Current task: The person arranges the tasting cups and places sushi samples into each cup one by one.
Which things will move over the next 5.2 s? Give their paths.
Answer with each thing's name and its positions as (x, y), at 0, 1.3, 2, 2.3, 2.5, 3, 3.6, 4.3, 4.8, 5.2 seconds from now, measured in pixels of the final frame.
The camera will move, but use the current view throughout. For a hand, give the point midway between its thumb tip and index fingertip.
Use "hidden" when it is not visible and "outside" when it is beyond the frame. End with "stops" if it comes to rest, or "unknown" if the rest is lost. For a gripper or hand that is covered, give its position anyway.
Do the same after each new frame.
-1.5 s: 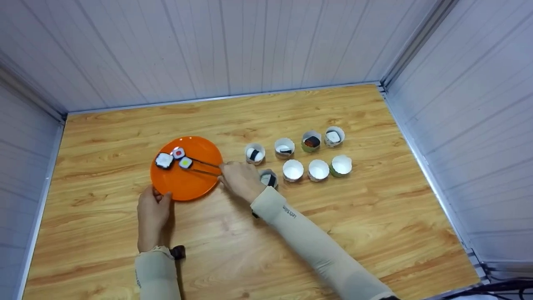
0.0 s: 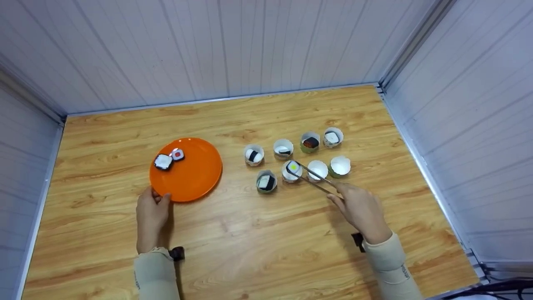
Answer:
metal tongs: (316, 180) (262, 167) (192, 166) (187, 167) (187, 167) (201, 170) (273, 172) (342, 184) stops
white sushi with black wrap: (163, 163) (163, 163) (163, 163) (163, 163) (164, 163) (175, 166) (248, 161) (319, 168) stops
right hand: (326, 189) (273, 171) (201, 168) (198, 171) (199, 172) (214, 174) (286, 180) (352, 195) stops

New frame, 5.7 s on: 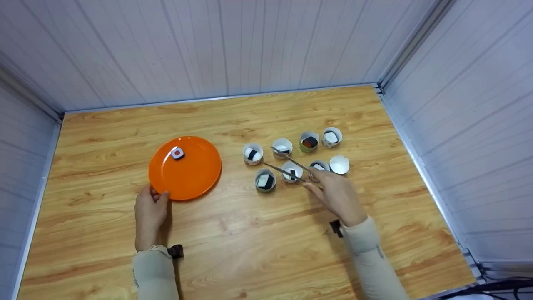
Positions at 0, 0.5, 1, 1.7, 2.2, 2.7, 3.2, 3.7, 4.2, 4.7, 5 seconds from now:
metal tongs: (291, 167) (214, 156) (199, 156) (205, 157) (267, 154) (352, 171) (360, 179) (356, 175) (325, 171) (268, 173) (232, 183)
sushi roll with red center: (177, 153) (177, 153) (178, 153) (183, 153) (241, 144) (330, 153) (337, 166) stops
right hand: (302, 175) (226, 160) (209, 161) (219, 162) (277, 159) (358, 181) (369, 191) (363, 187) (334, 182) (280, 182) (246, 188)

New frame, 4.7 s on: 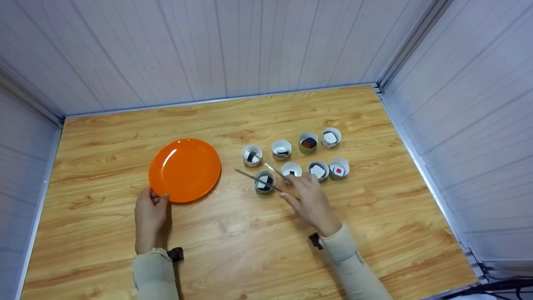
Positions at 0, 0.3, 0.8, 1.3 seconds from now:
metal tongs: (266, 175) (231, 185) (206, 178) (204, 179)
right hand: (279, 183) (245, 190) (222, 187) (220, 190)

